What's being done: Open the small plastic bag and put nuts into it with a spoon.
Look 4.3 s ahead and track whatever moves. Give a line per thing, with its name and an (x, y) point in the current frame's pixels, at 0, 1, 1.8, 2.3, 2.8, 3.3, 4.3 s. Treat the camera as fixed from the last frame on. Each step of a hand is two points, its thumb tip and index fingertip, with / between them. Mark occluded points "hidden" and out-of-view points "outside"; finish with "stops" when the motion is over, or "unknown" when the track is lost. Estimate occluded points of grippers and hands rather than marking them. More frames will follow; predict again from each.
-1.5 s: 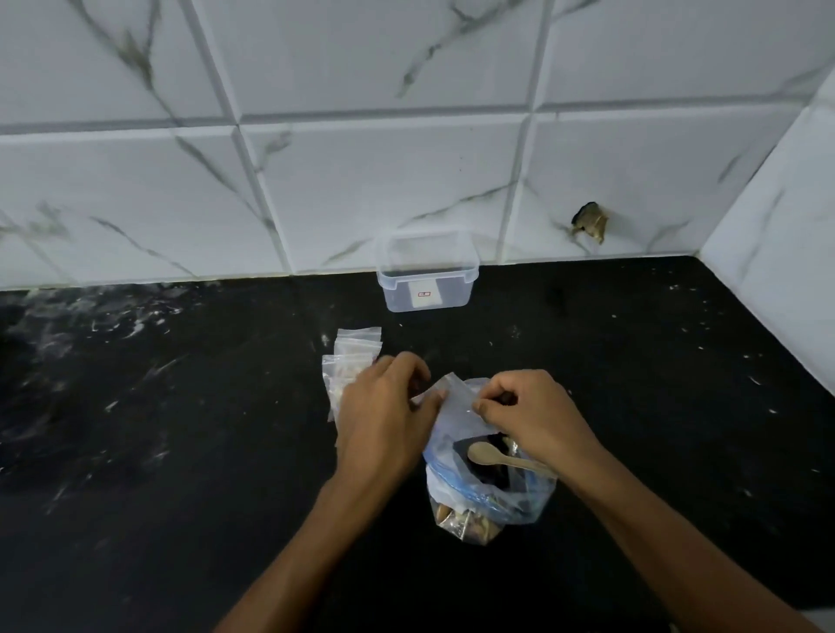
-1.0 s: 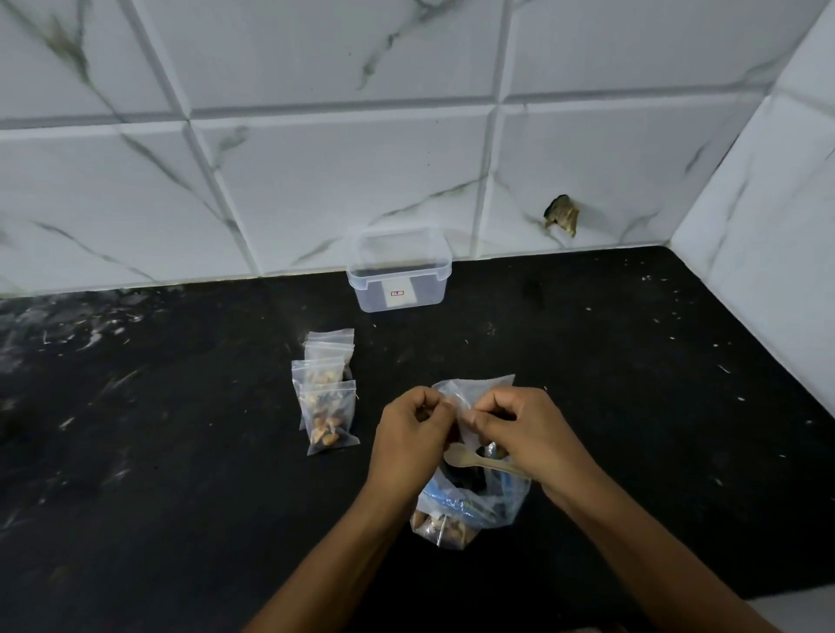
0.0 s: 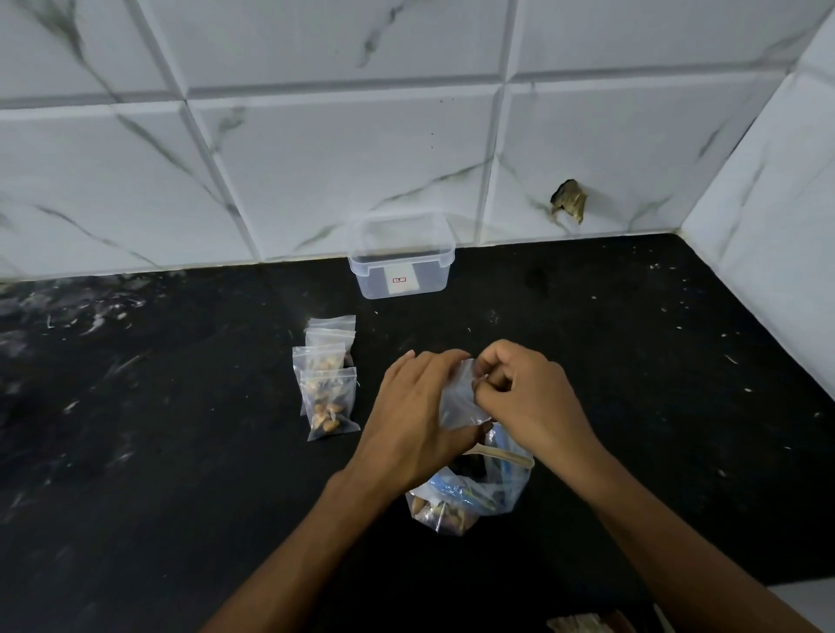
small clear zip bag: (461, 395) (409, 510) (434, 497) (446, 502) (426, 464) (413, 420) (403, 405)
wooden spoon: (496, 453) (476, 453) (494, 429) (486, 460) (485, 423) (513, 382) (509, 358)
left hand: (488, 420)/(467, 354) (444, 534)/(437, 477) (473, 521)/(459, 472) (487, 522)/(473, 476) (459, 482)/(445, 444) (455, 437)/(423, 392) (438, 419)/(412, 385)
right hand: (471, 380)/(470, 372) (498, 442)/(476, 446) (487, 433)/(479, 419) (499, 448)/(483, 455) (512, 416)/(494, 416) (559, 378)/(538, 378) (554, 349)/(534, 339)

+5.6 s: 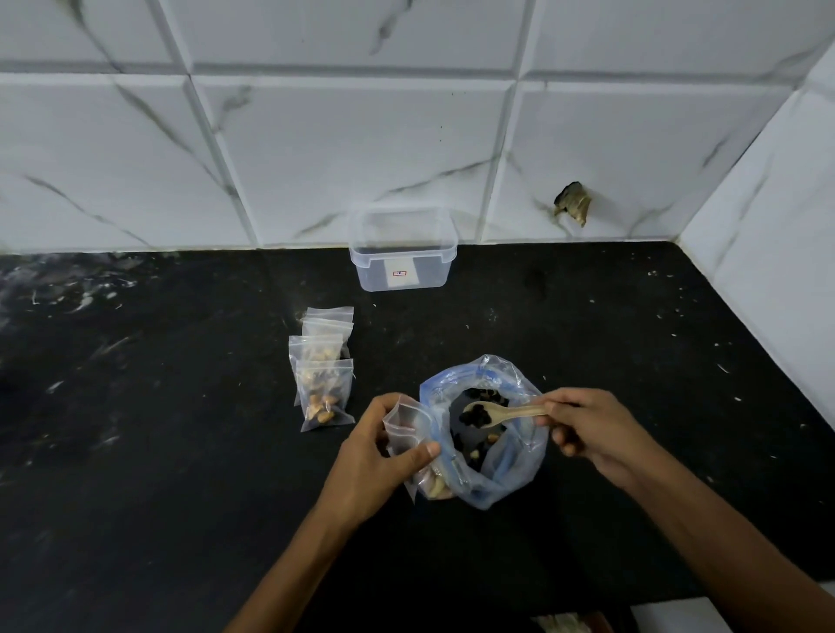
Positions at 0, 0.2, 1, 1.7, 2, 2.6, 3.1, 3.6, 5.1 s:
small clear zip bag: (407, 432) (417, 415) (437, 386) (412, 448) (434, 462) (430, 448) (413, 408) (448, 390) (413, 418)
wooden spoon: (509, 412) (520, 389) (457, 374) (497, 427) (486, 445) (469, 426) (511, 394) (483, 375) (467, 423)
left hand: (437, 447)/(422, 407) (446, 433)/(428, 389) (474, 398)/(449, 365) (442, 463)/(429, 430) (458, 479)/(450, 448) (458, 461)/(443, 430) (441, 422)/(422, 390) (479, 411)/(451, 372) (447, 428)/(429, 406)
right hand: (548, 408)/(529, 405) (563, 388)/(543, 387) (495, 387)/(471, 379) (505, 404)/(495, 410) (504, 421)/(488, 429) (483, 417)/(469, 420) (552, 386)/(532, 385) (516, 354)/(496, 356) (491, 416)/(475, 416)

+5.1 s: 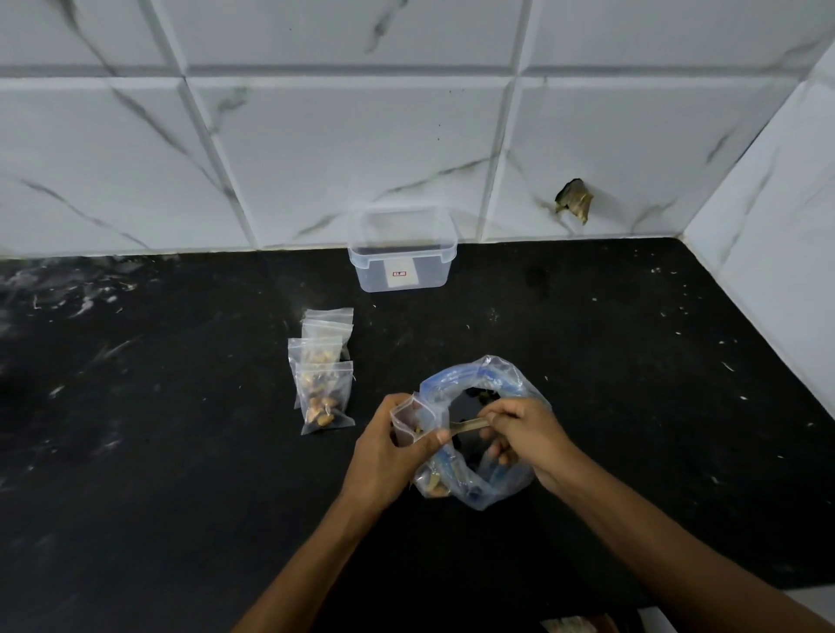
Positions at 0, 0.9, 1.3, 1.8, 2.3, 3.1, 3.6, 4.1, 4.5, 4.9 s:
small clear zip bag: (412, 422) (433, 400) (424, 394) (403, 396) (409, 423) (411, 405) (435, 391) (410, 392) (404, 396) (431, 389)
wooden spoon: (467, 426) (485, 376) (429, 402) (495, 355) (472, 438) (519, 391) (455, 390) (504, 358) (502, 443) (495, 442)
left hand: (446, 431)/(428, 409) (475, 416)/(444, 380) (458, 413)/(438, 390) (448, 404)/(419, 390) (446, 430)/(423, 418) (451, 415)/(421, 395) (471, 409)/(441, 383) (453, 400)/(420, 386) (450, 406)/(415, 388) (470, 406)/(431, 375)
right hand: (492, 418)/(475, 418) (532, 360)/(509, 361) (449, 430)/(431, 405) (540, 347)/(520, 338) (488, 430)/(474, 431) (563, 386)/(543, 385) (475, 401)/(458, 392) (548, 356)/(533, 343) (519, 444)/(518, 440) (447, 413)/(449, 394)

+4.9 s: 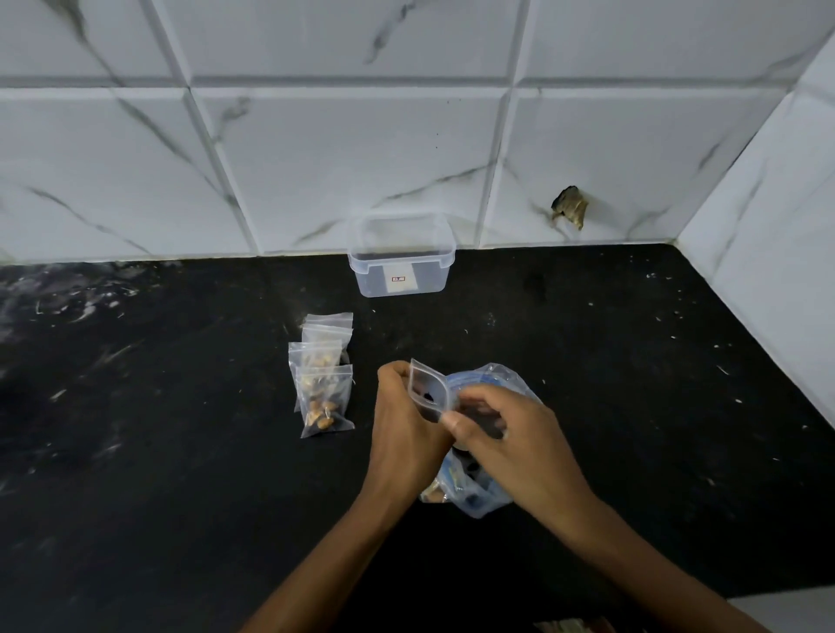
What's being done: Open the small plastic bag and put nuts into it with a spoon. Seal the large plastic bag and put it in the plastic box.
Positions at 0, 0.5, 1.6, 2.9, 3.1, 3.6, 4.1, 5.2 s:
small clear zip bag: (429, 390) (447, 399) (446, 397) (378, 415) (345, 429) (294, 420) (304, 410) (312, 434)
left hand: (468, 407)/(429, 376) (438, 385)/(442, 373) (420, 368)/(431, 372) (387, 397)/(393, 400) (348, 407)/(358, 414) (316, 428)/(291, 395) (319, 446)/(300, 381) (345, 450)/(329, 409)
right hand: (445, 413)/(447, 395) (476, 374)/(459, 379) (464, 369)/(459, 369) (414, 400)/(407, 409) (386, 410)/(381, 421) (335, 409)/(330, 412) (337, 406)/(336, 403) (513, 447)/(506, 435)

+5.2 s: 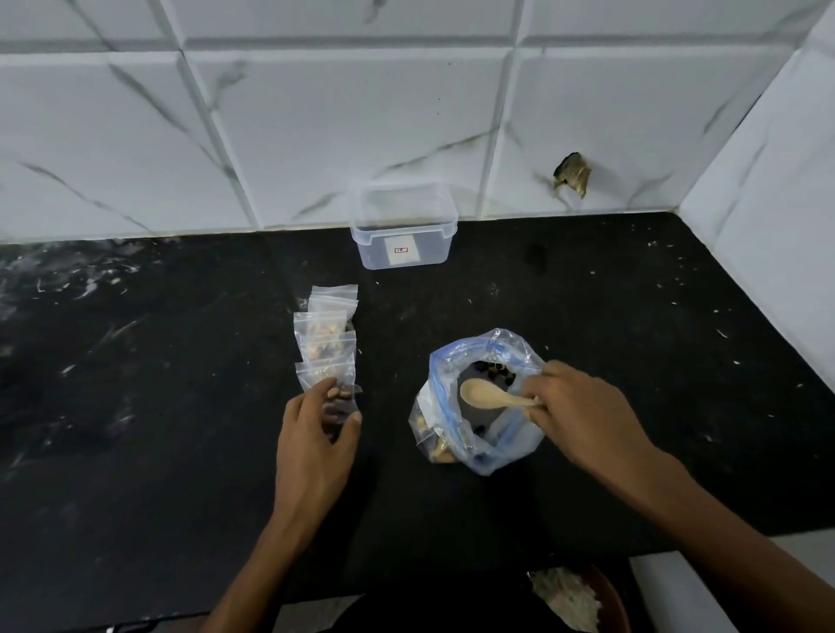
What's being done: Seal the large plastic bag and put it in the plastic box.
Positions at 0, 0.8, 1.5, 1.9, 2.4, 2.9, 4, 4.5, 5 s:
wooden spoon: (504, 398) (473, 504) (482, 511) stops
large zip bag with blue seal: (480, 402) (480, 402) (487, 387) (477, 355) (480, 358) (479, 371) (491, 325) (493, 335) (498, 358)
left hand: (356, 414)/(339, 375) (386, 415)/(374, 382) (466, 403)/(449, 405) (397, 358)/(396, 350) (406, 331)/(425, 344) (405, 348)/(402, 351) (390, 325)/(384, 333) (398, 331)/(394, 334) (420, 333)/(413, 332)
right hand: (521, 407)/(513, 396) (484, 516)/(476, 485) (513, 357)/(514, 354) (545, 361)/(544, 341) (541, 352)/(529, 352) (553, 344)/(549, 340) (576, 325)/(580, 317) (583, 325)/(581, 317) (550, 347)/(559, 341)

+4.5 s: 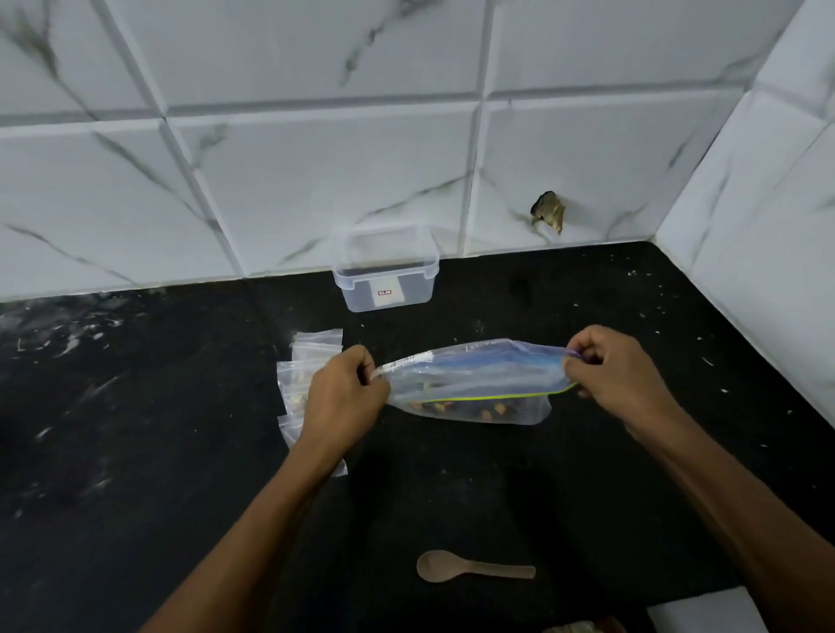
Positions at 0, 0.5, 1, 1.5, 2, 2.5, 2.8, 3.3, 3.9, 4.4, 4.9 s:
large zip bag with blue seal: (472, 384) (478, 408) (479, 395) (483, 396) (491, 420) (478, 391) (473, 404) (467, 359) (471, 378) (474, 366) (458, 365)
left hand: (379, 380)/(374, 384) (401, 382)/(393, 382) (429, 365)/(438, 366) (444, 385)/(434, 373) (423, 422)/(419, 433) (387, 362)/(384, 365) (377, 355)/(374, 351) (377, 332)/(375, 324) (412, 387)/(404, 353) (420, 396)/(413, 371) (389, 269)/(395, 273)
right hand: (565, 365)/(561, 358) (533, 389)/(541, 384) (546, 340)/(534, 337) (556, 347)/(546, 341) (555, 346)/(565, 363) (576, 394)/(572, 370) (585, 343)/(578, 339) (571, 305)/(578, 294) (423, 309)/(425, 305) (451, 280)/(454, 288) (494, 361)/(490, 338)

